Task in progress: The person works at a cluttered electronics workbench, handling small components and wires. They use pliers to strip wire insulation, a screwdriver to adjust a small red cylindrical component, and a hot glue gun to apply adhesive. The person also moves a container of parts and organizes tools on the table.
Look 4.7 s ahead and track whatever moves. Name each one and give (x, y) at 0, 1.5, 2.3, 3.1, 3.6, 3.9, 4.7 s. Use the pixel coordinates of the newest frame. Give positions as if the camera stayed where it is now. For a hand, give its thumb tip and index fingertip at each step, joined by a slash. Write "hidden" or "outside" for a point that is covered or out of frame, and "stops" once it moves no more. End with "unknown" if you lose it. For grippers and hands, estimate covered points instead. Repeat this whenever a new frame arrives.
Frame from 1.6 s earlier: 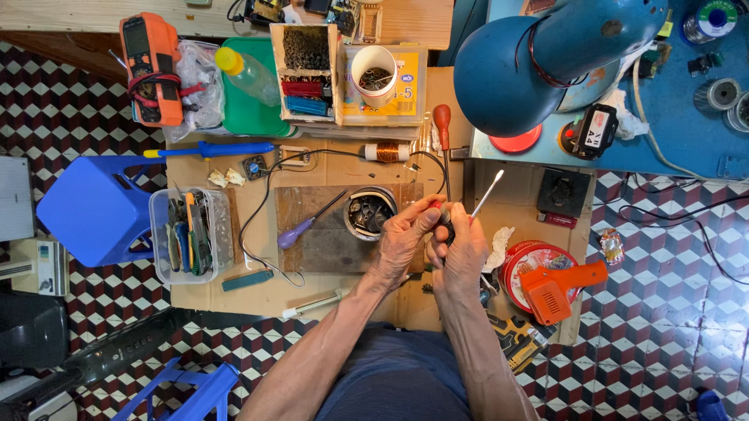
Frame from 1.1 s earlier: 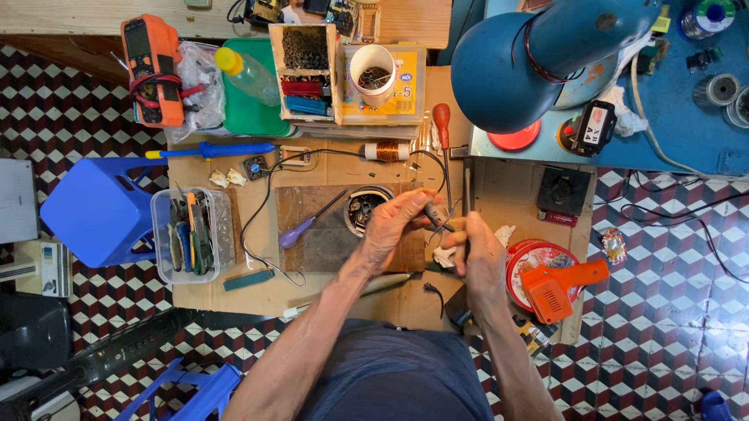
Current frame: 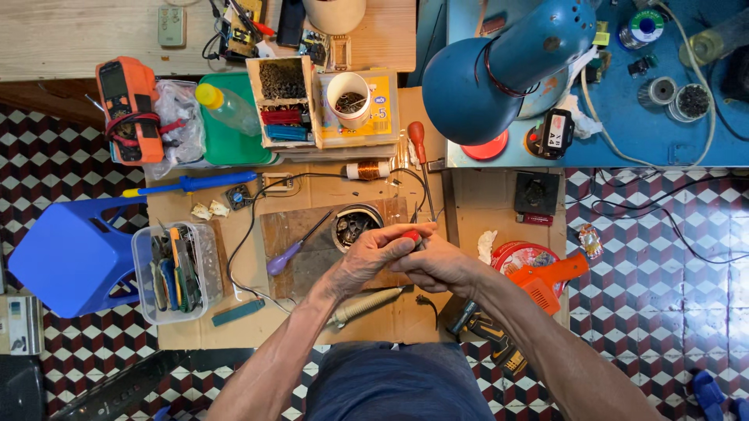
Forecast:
small dark cylindrical component with red end: (418, 242) (431, 215) (433, 211) (434, 208) (440, 211) (441, 214) (447, 215)
small red cap with white inside: (411, 236) (419, 212) (417, 208) (418, 206) (419, 208) (420, 210) (424, 216)
left hand: (407, 242)/(430, 229) (416, 228)/(420, 204) (417, 223)/(420, 199) (409, 214)/(416, 193) (410, 216)/(420, 196) (408, 215)/(421, 196) (413, 210)/(428, 202)
right hand: (396, 264)/(405, 264) (440, 209)/(435, 212) (442, 203)/(436, 210) (454, 204)/(439, 200) (455, 207)/(441, 201) (455, 207)/(443, 203) (462, 201)/(451, 213)

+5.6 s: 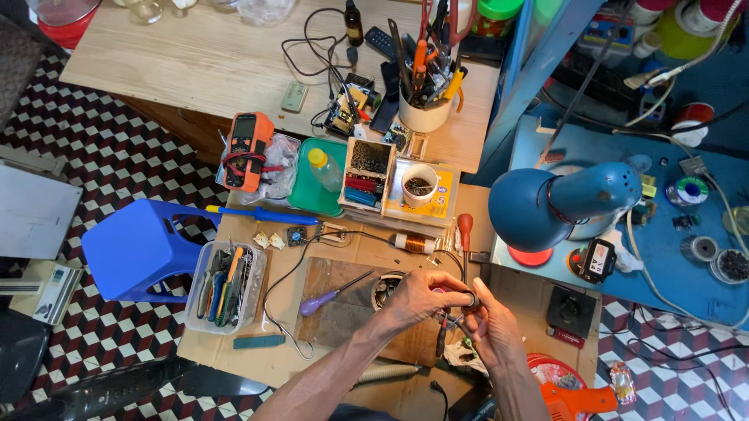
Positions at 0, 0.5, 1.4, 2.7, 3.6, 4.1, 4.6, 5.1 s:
small dark cylindrical component with red end: (472, 299) (466, 280) (494, 285) (488, 299) (482, 299) (478, 299) stops
small red cap with white inside: hidden hidden (462, 291) hidden (453, 306) (446, 305) stops
left hand: (467, 298)/(466, 294) (460, 277)/(458, 270) (488, 290)/(488, 273) (489, 307)/(486, 294) (482, 311)/(477, 291) (473, 311)/(474, 291) stops
right hand: (483, 283)/(473, 295) (481, 275)/(467, 280) (506, 280)/(493, 288) (504, 295)/(494, 306) (500, 294)/(487, 293) (501, 298)/(483, 290) (501, 304)/(486, 290) (480, 309)/(483, 294)

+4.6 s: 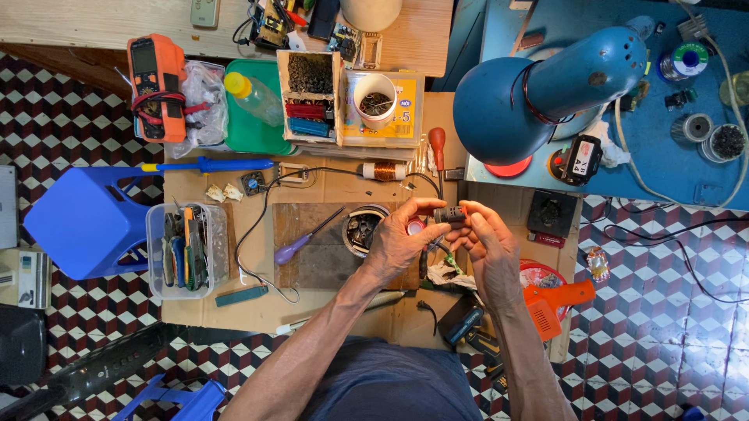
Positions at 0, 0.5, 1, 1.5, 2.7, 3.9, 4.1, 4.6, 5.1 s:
small dark cylindrical component with red end: (449, 214) (448, 217) (445, 221) (442, 222) (437, 228) (427, 233) (421, 229) (343, 229) (360, 244)
small red cap with white inside: (415, 227) (416, 229) (418, 232) (410, 232) (412, 235) (408, 243) (411, 246) (418, 250) (414, 239)
left hand: (445, 228)/(442, 207) (444, 231)/(444, 209) (441, 231)/(448, 210) (437, 232)/(432, 210) (435, 240)/(439, 219) (431, 244)/(429, 228) (427, 239)/(428, 224) (355, 236)/(350, 226) (369, 255)/(362, 240)
right hand: (478, 217)/(461, 205) (456, 227)/(458, 209) (444, 232)/(449, 214) (458, 228)/(455, 214) (446, 239)/(448, 223) (446, 241)/(440, 226) (452, 230)/(443, 222) (427, 237)/(418, 235) (424, 235)/(417, 230)

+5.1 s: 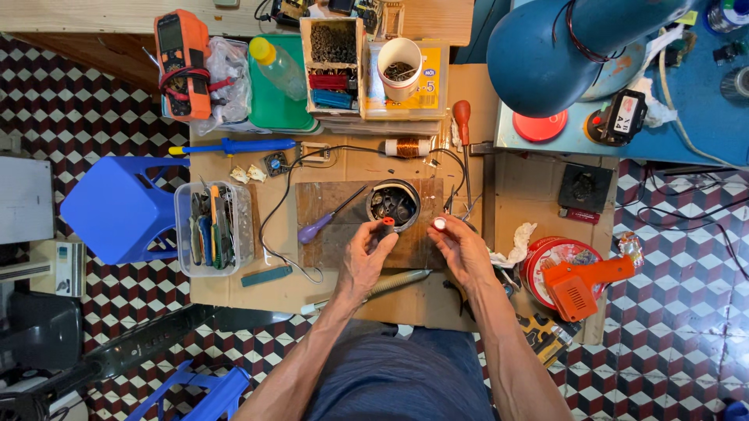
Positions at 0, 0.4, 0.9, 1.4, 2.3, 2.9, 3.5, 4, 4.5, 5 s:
small dark cylindrical component with red end: (384, 227) (417, 248) (362, 234) (421, 263) (477, 263) (486, 222) (477, 144) (469, 153) (451, 161) hidden
small red cap with white inside: (439, 223) (429, 237) (442, 220) stops
round tin can of parts: (393, 205) (393, 205) (342, 220) (374, 197) stops
bunch of red- and blue-handled pliers: hidden hidden hidden hidden hidden hidden (632, 56) (580, 85) (556, 161) (556, 190)
left hand: (393, 237)/(386, 223) (420, 259)/(416, 240) (373, 244)/(364, 227) (425, 273)/(426, 252) (489, 271)/(482, 254) (501, 221)/(493, 207) (485, 141)/(476, 135) (477, 151)/(471, 144) (456, 157)/(454, 151) (478, 142)/(468, 140)
right hand: (448, 223)/(440, 218) (439, 225)/(440, 216) (402, 228)/(399, 223) (436, 261)/(438, 250) (500, 262)/(491, 256) (567, 216)/(588, 198) (614, 70)/(655, 47) (573, 102)/(587, 83) (549, 141)/(552, 134) (564, 184)/(549, 176)

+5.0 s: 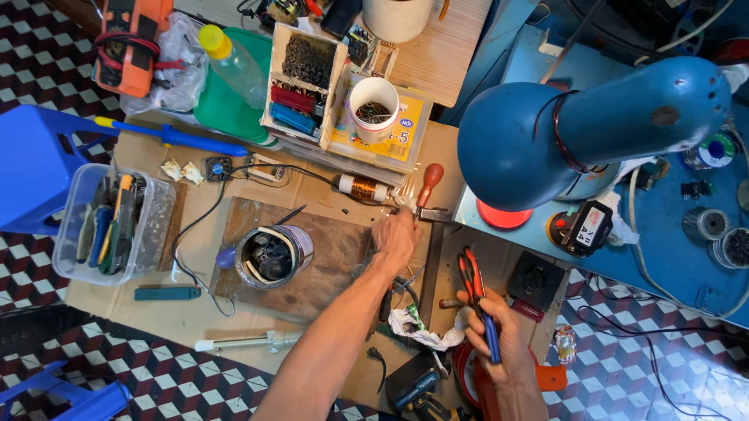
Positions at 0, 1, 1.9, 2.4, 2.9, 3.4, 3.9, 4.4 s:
bunch of red- and blue-handled pliers: (479, 304) (225, 343) (90, 255) stops
orange gun-shaped tool: (541, 380) (541, 380) (541, 380) (541, 380) (541, 380) (506, 363) (502, 367) (445, 323)
left hand: (417, 226)/(408, 220) (170, 392)/(162, 347) (192, 304)/(211, 276) (244, 336)/(277, 312) (322, 339)/(336, 332) (364, 343)/(377, 348) (429, 375)/(426, 353) (426, 344)/(428, 336)
right hand: (487, 302)/(475, 286) (256, 313)/(250, 318) (223, 318)/(229, 294) (257, 352)/(256, 334) (365, 381)/(374, 354) (474, 389)/(532, 386) (476, 406)/(527, 394) (489, 395)/(497, 367)

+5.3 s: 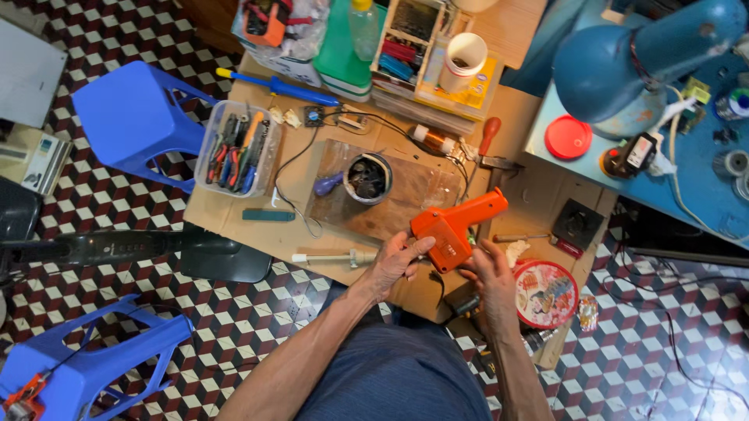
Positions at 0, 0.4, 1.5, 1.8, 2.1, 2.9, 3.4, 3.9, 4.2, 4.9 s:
orange gun-shaped tool: (453, 229) (417, 242) (418, 282) (433, 279) (446, 280) (444, 278) (444, 275) (444, 275) (446, 276) (446, 292)
left hand: (428, 239)/(431, 237) (388, 252)/(394, 242) (398, 296)/(397, 287) (412, 290)/(408, 283) (427, 291)/(422, 284) (426, 287)/(420, 283) (425, 285)/(420, 281) (427, 286)/(421, 282) (427, 287)/(421, 282) (427, 302)/(422, 296)
right hand: (481, 252)/(479, 241) (464, 229)/(470, 215) (476, 291)/(469, 280) (535, 324)/(541, 324) (531, 309)/(536, 310) (539, 303)/(541, 301) (538, 300)/(542, 298) (533, 293)/(538, 293) (541, 297)/(546, 295) (542, 296)/(541, 297)

